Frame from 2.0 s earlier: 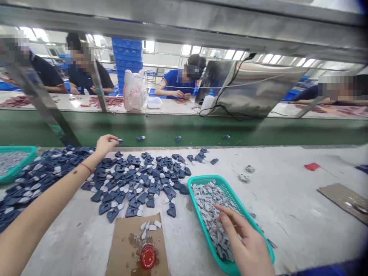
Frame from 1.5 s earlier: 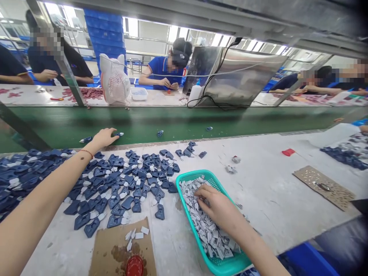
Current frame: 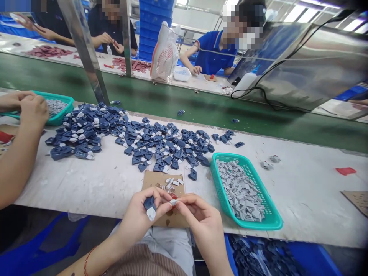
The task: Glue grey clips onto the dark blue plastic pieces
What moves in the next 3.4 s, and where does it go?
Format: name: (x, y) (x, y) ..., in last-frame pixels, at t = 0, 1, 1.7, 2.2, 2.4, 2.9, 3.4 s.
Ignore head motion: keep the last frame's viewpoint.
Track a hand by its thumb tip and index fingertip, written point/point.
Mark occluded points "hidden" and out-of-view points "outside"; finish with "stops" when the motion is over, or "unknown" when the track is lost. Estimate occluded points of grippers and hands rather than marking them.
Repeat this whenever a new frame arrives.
dark blue plastic piece: (150, 206) (140, 199) (148, 202) (154, 195) (155, 198) stops
small grey clip: (174, 202) (175, 200) (176, 200) (179, 198) (171, 204) (159, 203) (159, 202)
left hand: (172, 203)/(156, 207) (148, 189)/(148, 195) (150, 194)/(155, 194) (154, 194)/(148, 198) (157, 192)/(155, 198) (157, 194)/(153, 201) (157, 196)/(161, 189)
right hand: (178, 200)/(177, 203) (177, 195)/(181, 205) (178, 196)/(182, 206) (179, 195)/(182, 203) (176, 203)/(176, 208) (164, 203)/(163, 208) (163, 201)/(162, 208)

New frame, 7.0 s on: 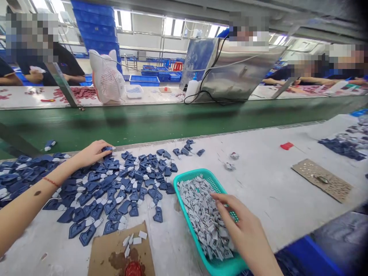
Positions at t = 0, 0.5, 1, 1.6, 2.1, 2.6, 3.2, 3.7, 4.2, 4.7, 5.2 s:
dark blue plastic piece: (108, 150) (74, 216) hidden hidden outside outside outside outside outside outside outside
left hand: (113, 150)/(112, 150) (93, 204)/(95, 194) outside outside outside outside outside outside outside outside outside
right hand: (216, 201)/(207, 197) (197, 193)/(189, 191) outside outside outside outside outside outside outside outside outside

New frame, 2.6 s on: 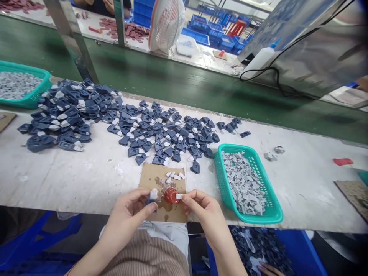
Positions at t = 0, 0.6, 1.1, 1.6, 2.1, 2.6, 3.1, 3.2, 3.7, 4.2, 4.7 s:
dark blue plastic piece: (151, 199) (158, 200) (159, 202) (159, 200) (162, 203) (160, 201) (168, 199) (172, 197) (178, 134) (154, 73) (110, 77)
small grey clip: (179, 196) (181, 197) (165, 203) (163, 203) (166, 206) (164, 205) (168, 201) (170, 200) hidden hidden hidden
left hand: (158, 203)/(156, 194) (157, 201)/(160, 197) (156, 204)/(161, 200) (152, 204)/(160, 201) (155, 207)/(162, 205) (160, 207)/(165, 190) (168, 201)/(173, 189) (169, 199)/(175, 187) (162, 139)/(161, 131) (149, 76)/(146, 76) (162, 104)/(161, 103)
right hand: (180, 194)/(183, 204) (180, 195)/(184, 205) (168, 200)/(171, 207) (166, 199)/(168, 207) (166, 202)/(170, 201) (167, 204)/(165, 195) (172, 200)/(167, 194) (174, 199)/(168, 192) (237, 163)/(228, 158) (232, 157)/(226, 160) (236, 159)/(230, 161)

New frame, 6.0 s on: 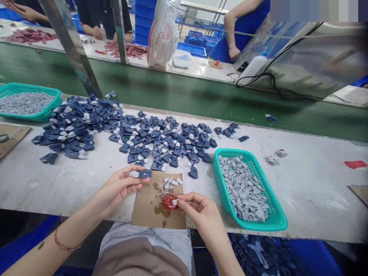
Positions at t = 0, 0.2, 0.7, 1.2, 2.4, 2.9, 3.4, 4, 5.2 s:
dark blue plastic piece: (143, 175) (143, 184) (152, 191) (162, 197) (164, 195) (164, 197) (159, 196) (138, 125) (113, 98)
dark blue plastic piece: (270, 117) (270, 117) (270, 117) (270, 117) (270, 117) (270, 117) (270, 117) (270, 117) (216, 101)
small grey clip: (175, 202) (174, 201) (174, 200) (178, 200) (163, 199) (163, 201) (166, 200) hidden hidden
left hand: (142, 177)/(142, 169) (144, 182)/(143, 179) (153, 195)/(148, 184) (159, 194)/(156, 189) (162, 200)/(164, 183) (159, 204)/(165, 185) (164, 199)/(167, 181) (153, 124)/(150, 117) (218, 106)/(216, 104)
right hand: (175, 197)/(176, 200) (174, 196)/(175, 199) (172, 196)/(173, 199) (180, 197)/(180, 199) (169, 199)/(165, 203) (165, 197)/(164, 186) (171, 200)/(161, 191) (235, 165)/(231, 168) unknown

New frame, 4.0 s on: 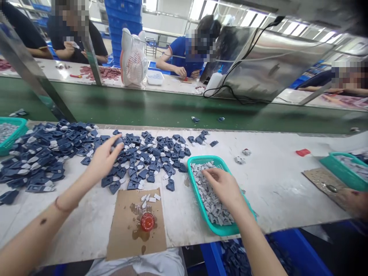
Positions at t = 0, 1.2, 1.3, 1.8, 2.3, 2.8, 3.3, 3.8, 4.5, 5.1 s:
dark blue plastic piece: (117, 142) (90, 118) stops
dark blue plastic piece: (195, 120) (184, 114) (176, 111) (113, 197) (124, 221) (132, 222) (133, 223) (135, 221) (138, 220) (145, 177)
small grey clip: hidden hidden (175, 203) (150, 221) (149, 220) (146, 222) (134, 226) (132, 225) (131, 228) hidden
left hand: (123, 143)/(122, 136) (186, 118)/(184, 116) (178, 113)/(175, 114) (124, 197)/(115, 191) (122, 224)/(125, 217) (129, 226)/(133, 217) (129, 227)/(133, 220) (131, 228)/(133, 218) (133, 230)/(132, 222) (152, 179)/(150, 169)

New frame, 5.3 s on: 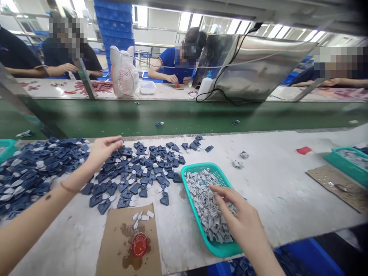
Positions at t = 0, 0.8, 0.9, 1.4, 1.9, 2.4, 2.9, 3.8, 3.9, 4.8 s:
dark blue plastic piece: (121, 141) (95, 130) stops
dark blue plastic piece: (159, 124) (151, 124) (151, 123) (120, 125) (84, 234) (95, 251) (103, 248) (112, 245) stops
small grey clip: hidden hidden (197, 189) (178, 205) (136, 245) (132, 246) (133, 247) (116, 263) (111, 265) (113, 254)
left hand: (126, 140)/(123, 138) (154, 126)/(153, 121) (155, 125)/(154, 122) (122, 123)/(124, 122) (93, 229)/(97, 217) (101, 250)/(101, 239) (109, 252)/(108, 241) (109, 240)/(121, 226) (107, 241)/(121, 230) (106, 251)/(122, 231)
right hand: (214, 193)/(206, 187) (199, 187)/(198, 189) (197, 187)/(196, 190) (178, 205)/(180, 201) (135, 242)/(141, 239) (131, 242)/(136, 239) (129, 241)/(135, 240) (120, 257)/(123, 256) (118, 261)/(115, 264) (119, 252)/(113, 260)

